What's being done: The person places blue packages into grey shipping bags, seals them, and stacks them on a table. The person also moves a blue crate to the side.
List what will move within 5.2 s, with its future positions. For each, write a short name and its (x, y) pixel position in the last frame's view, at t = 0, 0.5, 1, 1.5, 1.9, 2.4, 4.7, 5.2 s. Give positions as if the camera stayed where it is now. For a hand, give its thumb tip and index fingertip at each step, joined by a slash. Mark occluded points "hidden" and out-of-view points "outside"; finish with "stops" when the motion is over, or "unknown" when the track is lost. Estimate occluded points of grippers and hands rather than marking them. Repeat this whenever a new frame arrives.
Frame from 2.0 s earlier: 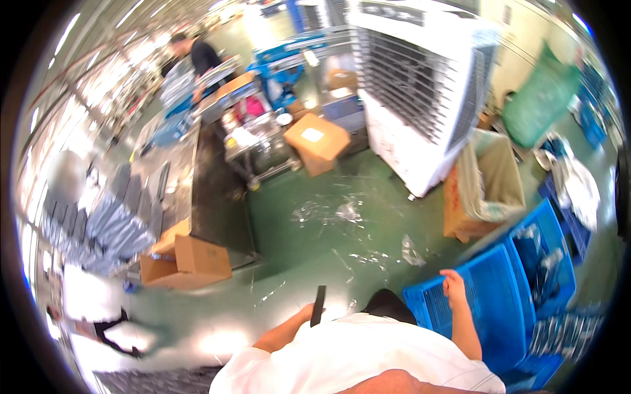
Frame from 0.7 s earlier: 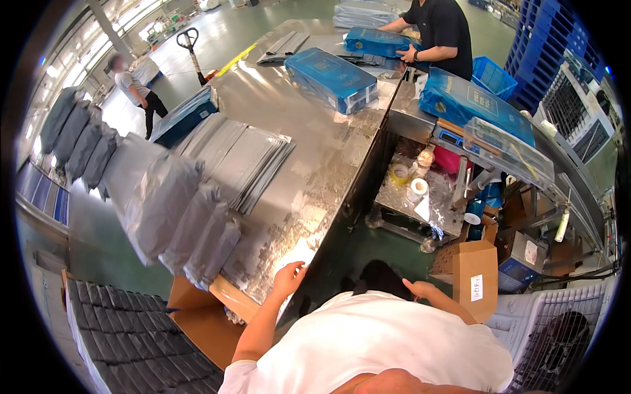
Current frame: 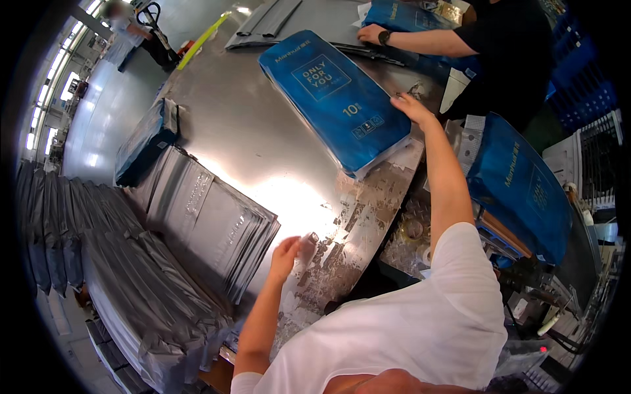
blue Manhua package: (335, 98) (325, 111) (330, 137) (329, 200) (283, 243) (245, 246) (300, 282) (286, 289)
grey shipping bag: (209, 217) (209, 217) (209, 217) (209, 217) (209, 217) (209, 217) (201, 224) (197, 228)
left hand: (297, 243)/(300, 238) (326, 194)/(328, 195) (319, 190)/(321, 188) (295, 257)/(302, 257) (275, 283)/(253, 259) (262, 295)/(233, 275) (222, 270)/(222, 267) (218, 279)/(215, 279)
right hand: (392, 100)/(399, 98) (378, 176)/(377, 179) (361, 186)/(357, 188) (407, 190)/(397, 189) (335, 227)/(329, 215) (296, 213)/(293, 204) (299, 250)/(289, 241) (245, 212)/(244, 210)

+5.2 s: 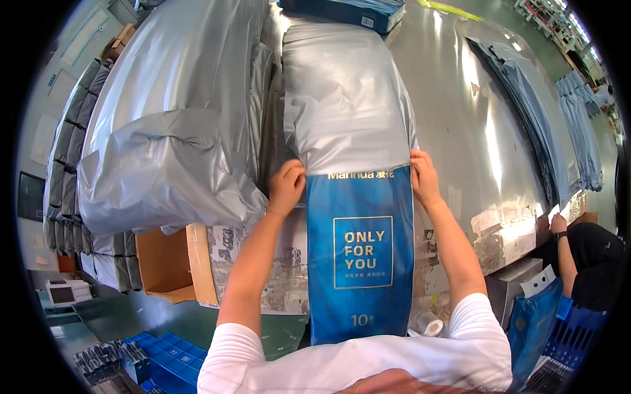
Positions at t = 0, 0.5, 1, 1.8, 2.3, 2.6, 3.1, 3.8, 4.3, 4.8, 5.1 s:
blue Manhua package: (360, 246) (358, 278) hidden hidden hidden hidden hidden hidden hidden hidden hidden
grey shipping bag: (347, 106) (356, 158) (364, 144) (364, 151) (365, 142) (362, 164) (358, 163) (123, 66) (206, 74) (224, 67) (177, 96)
left hand: (300, 165)/(299, 162) (306, 267)/(301, 265) (310, 249)/(303, 255) (302, 270)/(306, 273) (299, 242)/(304, 236) (284, 237)/(287, 245) (317, 209)/(310, 199) unknown
right hand: (414, 154)/(411, 151) (404, 257)/(406, 254) (418, 252)/(423, 253) (428, 327)/(425, 323) (428, 229)/(425, 226) (426, 234)/(426, 251) (414, 199)/(402, 198) unknown

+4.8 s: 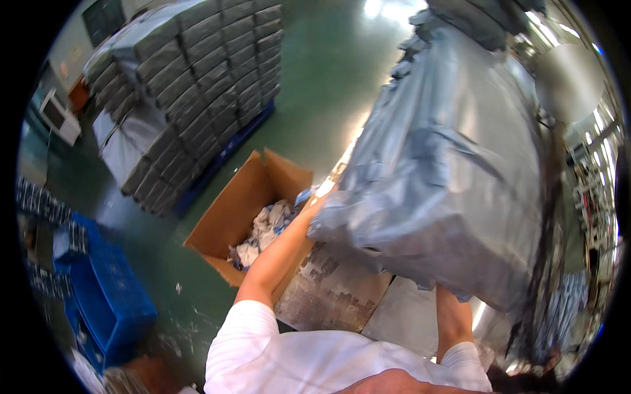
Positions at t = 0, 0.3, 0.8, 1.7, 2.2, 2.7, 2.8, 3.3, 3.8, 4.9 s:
blue Manhua package: outside outside outside outside (510, 353) (519, 286) (519, 290) (512, 301) (536, 325) (420, 330)
grey shipping bag: (449, 167) (431, 156) (433, 136) (412, 125) (396, 118) stops
grey shipping bag: (406, 315) (406, 315) (406, 315) (406, 315) (406, 315) (406, 315) (406, 315) (406, 315) (406, 315) (456, 245)
left hand: (336, 192)/(335, 188) (330, 197)/(328, 192) (301, 215)/(299, 208) (436, 210)/(439, 208) (478, 211)/(484, 203) (473, 295)/(468, 294) (477, 299)/(470, 299) (457, 315)/(455, 315) (494, 319)/(492, 322) (407, 275)/(416, 272)
right hand: (466, 221)/(454, 218) (440, 215)/(429, 210) (418, 215)/(420, 198) (453, 392)/(460, 392) (497, 335)/(501, 330) (515, 313)/(521, 311) (516, 315)/(521, 317) (477, 341)/(475, 339) (497, 354)/(496, 353) (407, 381)/(410, 358)

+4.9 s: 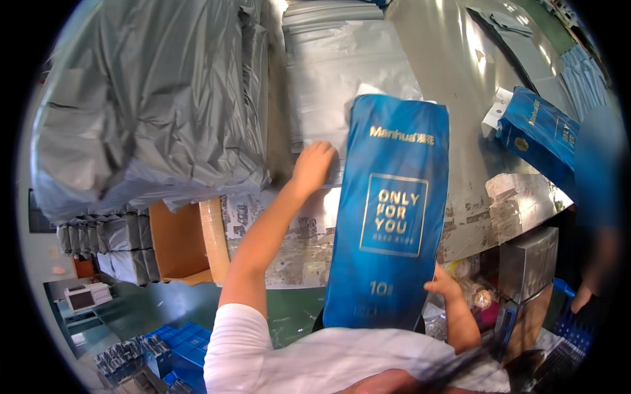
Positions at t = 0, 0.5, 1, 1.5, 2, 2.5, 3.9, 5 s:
blue Manhua package: (391, 215) (376, 232) (373, 244) (373, 241) (377, 302) hidden hidden hidden
grey shipping bag: (340, 89) (363, 83) (360, 89) (363, 93) (374, 179) (371, 135) (371, 151) (364, 176)
left hand: (324, 163)/(332, 152) (324, 162)/(328, 155) (316, 143)/(316, 139) (316, 156)/(315, 159) (330, 294)/(326, 291) (326, 253)/(323, 261) (303, 247)/(319, 241) (303, 243)/(296, 231)
right hand: (424, 288)/(420, 251) (420, 158)/(417, 139) (426, 138)/(431, 140) (418, 154)/(422, 153) (422, 286)/(423, 280) (429, 286)/(434, 287) (449, 252)/(434, 245) (424, 239)/(436, 218)

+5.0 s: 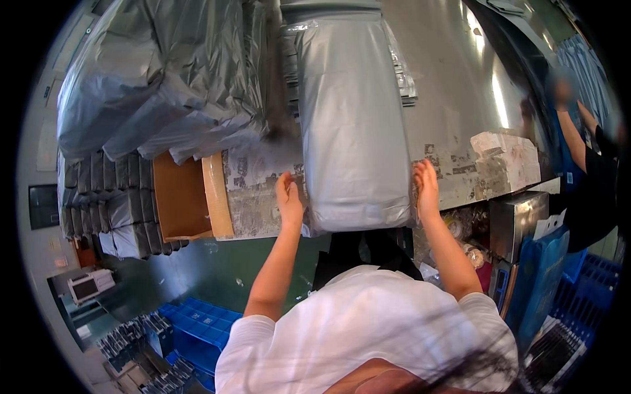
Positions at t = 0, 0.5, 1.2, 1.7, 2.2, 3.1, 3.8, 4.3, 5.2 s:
blue Manhua package: (540, 281) (540, 281) (540, 281) (540, 281) (540, 281) (540, 281) (543, 236) (484, 61) (494, 63)
grey shipping bag: (353, 126) (353, 126) (269, 11) (122, 33) (79, 66) stops
grey shipping bag: hidden hidden hidden (266, 69) (339, 44) (362, 39) (345, 39) stops
left hand: (300, 188)/(293, 178) (303, 180)/(302, 174) (164, 335)/(51, 198) (61, 138)/(63, 125) (331, 88)/(338, 70) (347, 72)/(345, 58) (363, 104)/(369, 97) (440, 87)/(437, 87) (429, 116)/(426, 124)
right hand: (410, 181)/(422, 163) (419, 176)/(419, 172) (444, 58)/(387, 28) (157, 9)/outside (379, 163)/(377, 157) (374, 98)/(371, 90) (523, 198)/(523, 198) (509, 101)/(501, 109) (513, 154)/(508, 154)

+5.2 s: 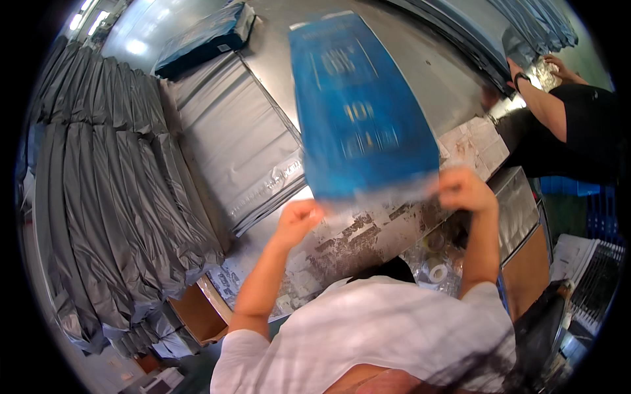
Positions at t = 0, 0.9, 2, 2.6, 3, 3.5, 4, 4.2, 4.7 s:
blue Manhua package: (357, 110) (283, 253) (291, 253) hidden hidden hidden hidden hidden hidden
grey shipping bag: (237, 138) (237, 138) (236, 136) (258, 171) (251, 184) (258, 187) (255, 205) (270, 213) (272, 205)
left hand: (318, 211)/(321, 218) (290, 299)/(281, 280) (247, 224)/(248, 223) (274, 267)/(272, 270) (275, 277)/(278, 278) (262, 282)/(264, 277) (257, 287)/(255, 284) (263, 286)/(268, 292) (259, 266)/(264, 256)
right hand: (439, 194)/(434, 193) (344, 259)/(343, 233) (318, 179)/(322, 175) (358, 220)/(364, 218) (281, 278)/(281, 271) (421, 263)/(414, 257) (353, 233)/(354, 234) (365, 239)/(374, 250) (348, 222)/(345, 213)

